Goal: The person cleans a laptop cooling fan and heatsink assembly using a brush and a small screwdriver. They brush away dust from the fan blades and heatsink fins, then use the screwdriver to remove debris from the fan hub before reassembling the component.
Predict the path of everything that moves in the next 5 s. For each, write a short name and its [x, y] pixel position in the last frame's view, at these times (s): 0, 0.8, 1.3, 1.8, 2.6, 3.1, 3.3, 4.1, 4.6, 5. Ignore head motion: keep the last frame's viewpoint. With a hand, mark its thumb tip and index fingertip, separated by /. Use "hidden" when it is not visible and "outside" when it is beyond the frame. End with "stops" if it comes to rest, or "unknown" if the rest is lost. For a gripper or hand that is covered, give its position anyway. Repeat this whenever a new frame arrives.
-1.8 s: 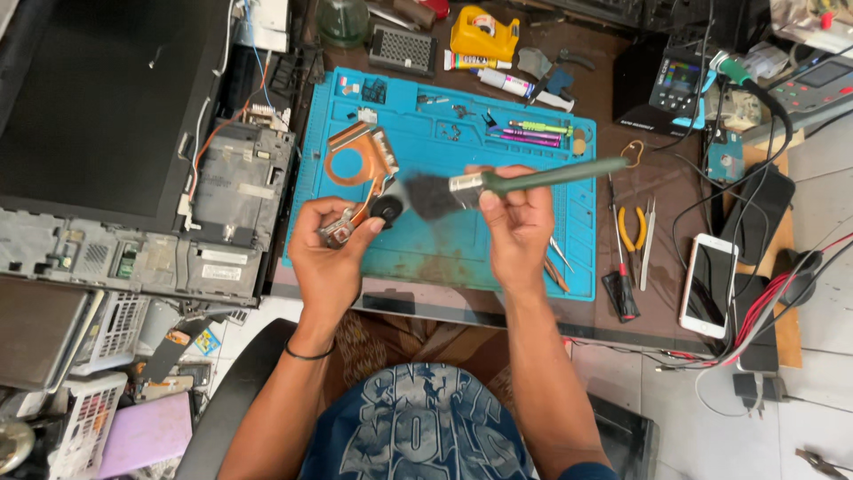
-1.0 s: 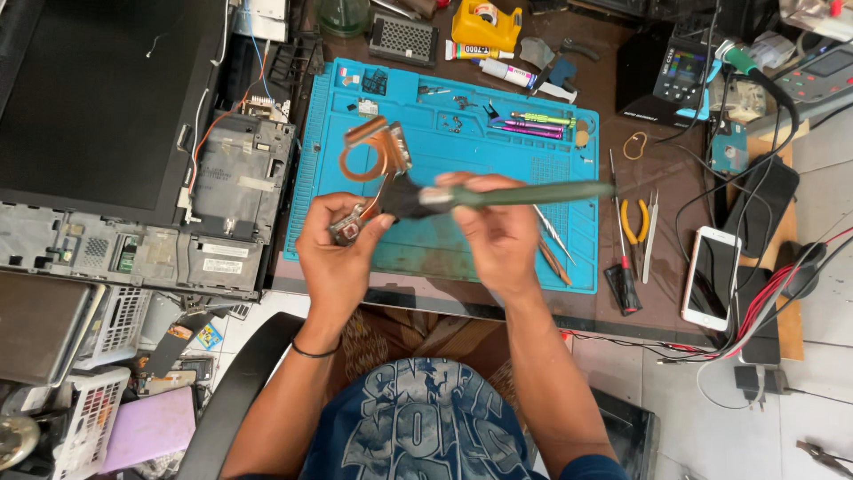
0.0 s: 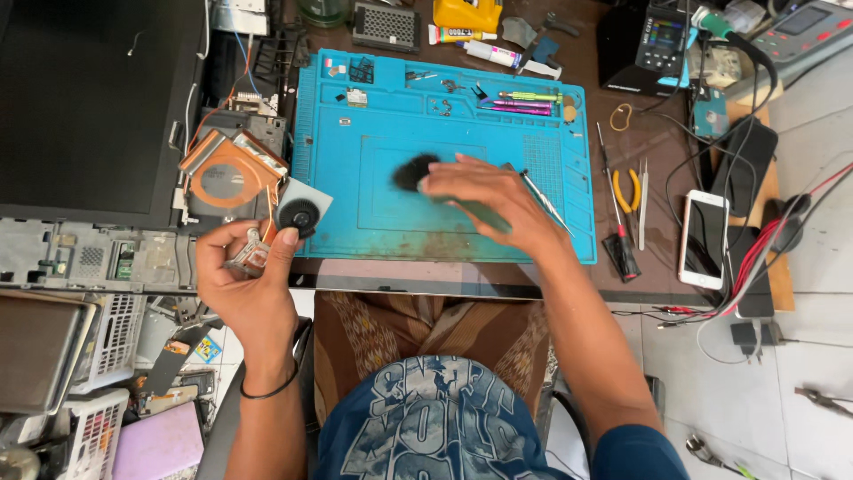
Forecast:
copper heatsink and fan assembly: [253, 197] [292, 190] [357, 185] [355, 196] [319, 200] [326, 190] [327, 189] [347, 180] [375, 172] [400, 164]
green-handled paintbrush: [453, 196] [554, 217] [620, 214] [551, 198] [615, 146] [504, 204] [687, 281] [724, 244] [515, 141] [643, 188]
brown toothbrush: [572, 203] [572, 203] [572, 203] [595, 198] [609, 196] [598, 169] stops
flat silver metal tool: [514, 168] [514, 168] [514, 168] [535, 186] [578, 164] [598, 153] stops
slim silver craft knife: [545, 203] [545, 203] [545, 203] [591, 202] [623, 202] [617, 166] stops
left hand: [283, 228]/[243, 228] [316, 229]/[279, 224] [370, 223]/[340, 213] [372, 232]/[342, 222] [336, 236]/[309, 228] [341, 227]/[314, 223] [344, 227]/[317, 221] [362, 217]/[334, 208] [384, 209]/[356, 200] [402, 200]/[376, 190]
right hand: [475, 226]/[425, 194] [530, 210]/[544, 193] [610, 191]/[600, 193] [524, 208]/[547, 194] [603, 146]/[626, 154] [497, 191]/[477, 194] [654, 271]/[672, 275] [718, 239]/[710, 240] [510, 132]/[507, 135] [633, 178]/[622, 175]

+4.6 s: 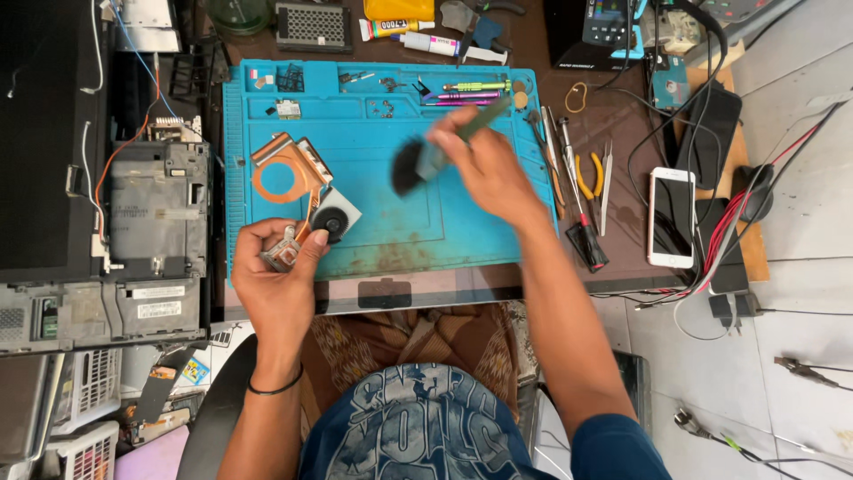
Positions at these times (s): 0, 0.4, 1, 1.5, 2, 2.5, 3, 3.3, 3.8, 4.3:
copper heatsink and fan assembly: [303, 193] [330, 180] [334, 187] [375, 194] [366, 180] [368, 190] [381, 216] [402, 219] [410, 224] [419, 220]
green-handled paintbrush: [446, 144] [586, 181] [640, 223] [493, 197] [495, 213] [490, 241] [535, 225] [447, 241] [439, 280] [466, 279]
left hand: [317, 231]/[287, 225] [338, 219]/[308, 211] [347, 228]/[320, 221] [380, 237]/[354, 219] [380, 228]/[354, 216] [362, 231]/[352, 221] [376, 261]/[353, 250] [378, 267]/[370, 260] [376, 264]/[378, 263] [394, 266]/[384, 267]
right hand: [438, 136]/[438, 138] [574, 171]/[565, 168] [645, 202]/[620, 201] [478, 199]/[488, 197] [503, 202]/[506, 204] [478, 226]/[482, 234] [489, 221]/[525, 210] [423, 232]/[437, 228] [405, 281]/[410, 272] [421, 284]/[434, 282]

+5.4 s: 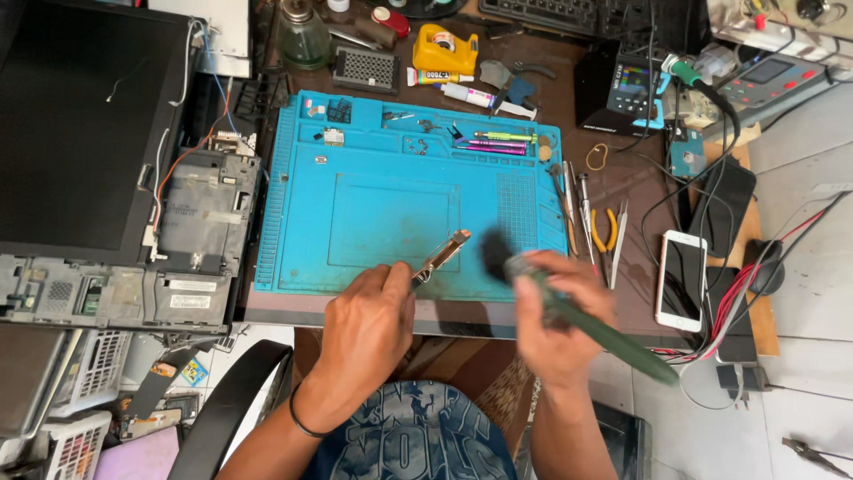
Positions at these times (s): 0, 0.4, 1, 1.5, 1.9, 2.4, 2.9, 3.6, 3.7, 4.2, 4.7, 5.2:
copper heatsink and fan assembly: [440, 257] [439, 269] [438, 285] [438, 283] [433, 283] [436, 281] [437, 286] [399, 277] [393, 272] [370, 253] [374, 259] [372, 262]
green-handled paintbrush: [566, 307] [512, 336] [504, 347] [539, 296] [510, 327] [518, 288] [501, 297] [544, 232] stops
brown toothbrush: [565, 211] [565, 211] [565, 211] [565, 211] [565, 211] [565, 211] [565, 211] [565, 211] [565, 211] [565, 211] [550, 207] [402, 254]
left hand: [403, 299]/[399, 293] [420, 309]/[414, 282] [426, 315]/[418, 292] [420, 311]/[413, 289] [422, 307]/[416, 286] [421, 308]/[413, 286] [430, 317]/[419, 295] [379, 302]/[379, 278] [372, 294]/[374, 270] [353, 256]/[339, 192] [351, 250]/[333, 238] [344, 262]/[329, 256]
right hand: [519, 283]/[553, 282] [470, 316]/[474, 321] [465, 324]/[470, 324] [506, 271]/[506, 269] [480, 307]/[469, 302] [499, 275]/[491, 266] [488, 298]/[464, 291] [529, 235]/[547, 213] [536, 231]/[546, 220] [597, 216]/[606, 225] [568, 215]/[581, 217] [464, 295]/[460, 285]

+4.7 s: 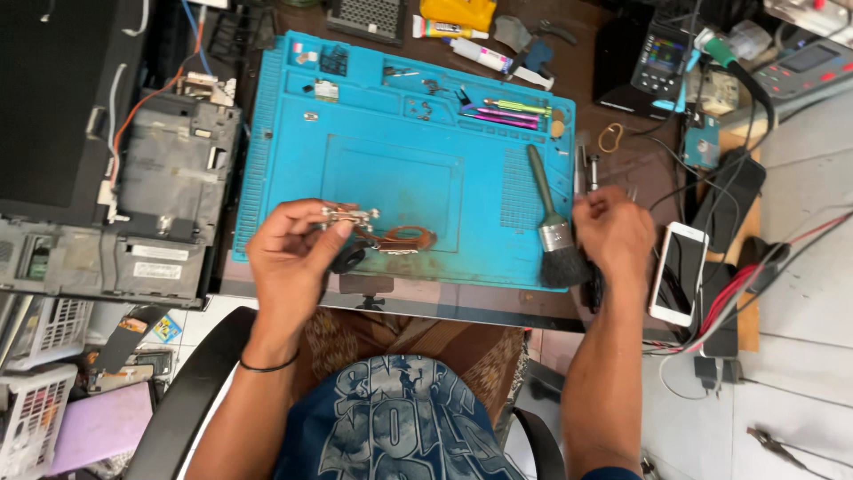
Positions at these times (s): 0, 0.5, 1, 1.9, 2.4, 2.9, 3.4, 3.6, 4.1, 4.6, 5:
copper heatsink and fan assembly: [373, 239] [371, 242] [366, 244] [379, 249] [387, 249] [386, 242] [406, 228] [399, 225] [386, 224] [384, 228] [399, 236]
brown toothbrush: [581, 200] [437, 263] [416, 244] [437, 262] [444, 260] [463, 258] [481, 240] [469, 244] [495, 213] [500, 220] [500, 220]
left hand: [348, 227]/[329, 213] [341, 241]/[324, 233] [327, 228]/[311, 225] [356, 258]/[338, 259] [375, 249]/[366, 246] [364, 245]/[349, 247] [373, 228]/[359, 227] [366, 218]/[352, 207] [350, 233]/[319, 189] [342, 267]/[316, 233] [365, 307]/[348, 271]
right hand: [578, 201]/[591, 204] [467, 282]/[463, 271] [455, 257]/[465, 258] [449, 280]/[463, 284] [458, 273]/[469, 279] [477, 274]/[490, 278] [489, 255]/[499, 255] [477, 261]/[486, 258] [494, 230]/[503, 214] [387, 275]/[421, 225] [413, 268]/[451, 208]

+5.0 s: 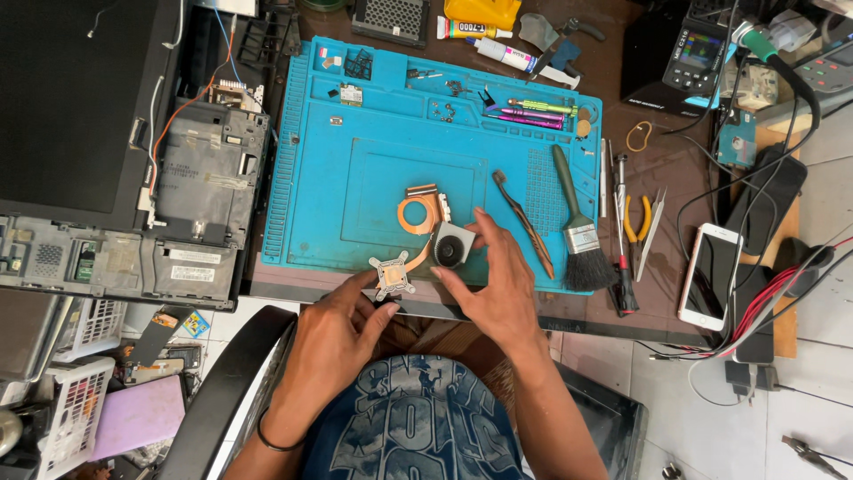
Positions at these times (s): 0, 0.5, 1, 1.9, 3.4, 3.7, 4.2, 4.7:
copper heatsink and fan assembly: [424, 239] [415, 227] [420, 222] [427, 219] [425, 221] [422, 223] [424, 222] [451, 229]
left hand: [391, 309]/[374, 273] [389, 263]/[377, 234] [412, 247]/[393, 207] [414, 244]/[411, 198] [418, 240]/[411, 205] [416, 239]/[393, 201] [423, 231]/[399, 210] [443, 242]/[432, 222]
right hand: [438, 270]/[476, 211] [418, 261]/[442, 202] [437, 250]/[442, 223] [445, 247]/[447, 222] [451, 249]/[426, 225] [450, 250]/[425, 226] [451, 252]/[427, 229] [467, 244]/[499, 201]

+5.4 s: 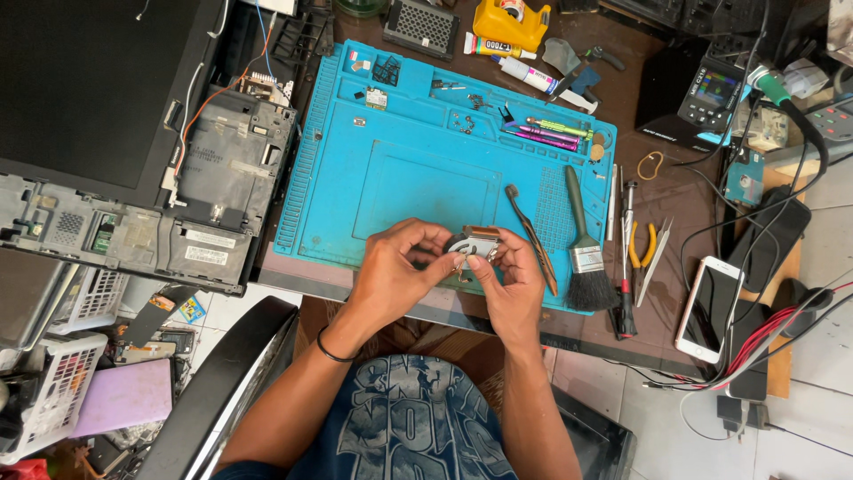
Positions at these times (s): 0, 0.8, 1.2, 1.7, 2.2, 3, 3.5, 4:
copper heatsink and fan assembly: [471, 249] [466, 269] [465, 281] [462, 300] stops
left hand: [456, 259]/[448, 240] [462, 279]/[460, 265] [457, 289]/[458, 279] [450, 309]/[447, 308] [447, 310]/[448, 311] [453, 308]/[440, 284] [441, 295]/[437, 289] [441, 296]/[437, 295]
right hand: [476, 260]/[498, 230] [469, 280]/[505, 237] [469, 282]/[490, 249] [462, 303]/[478, 290] [470, 297]/[485, 290] [473, 294]/[482, 288] [467, 299]/[480, 288] [465, 296]/[480, 286]

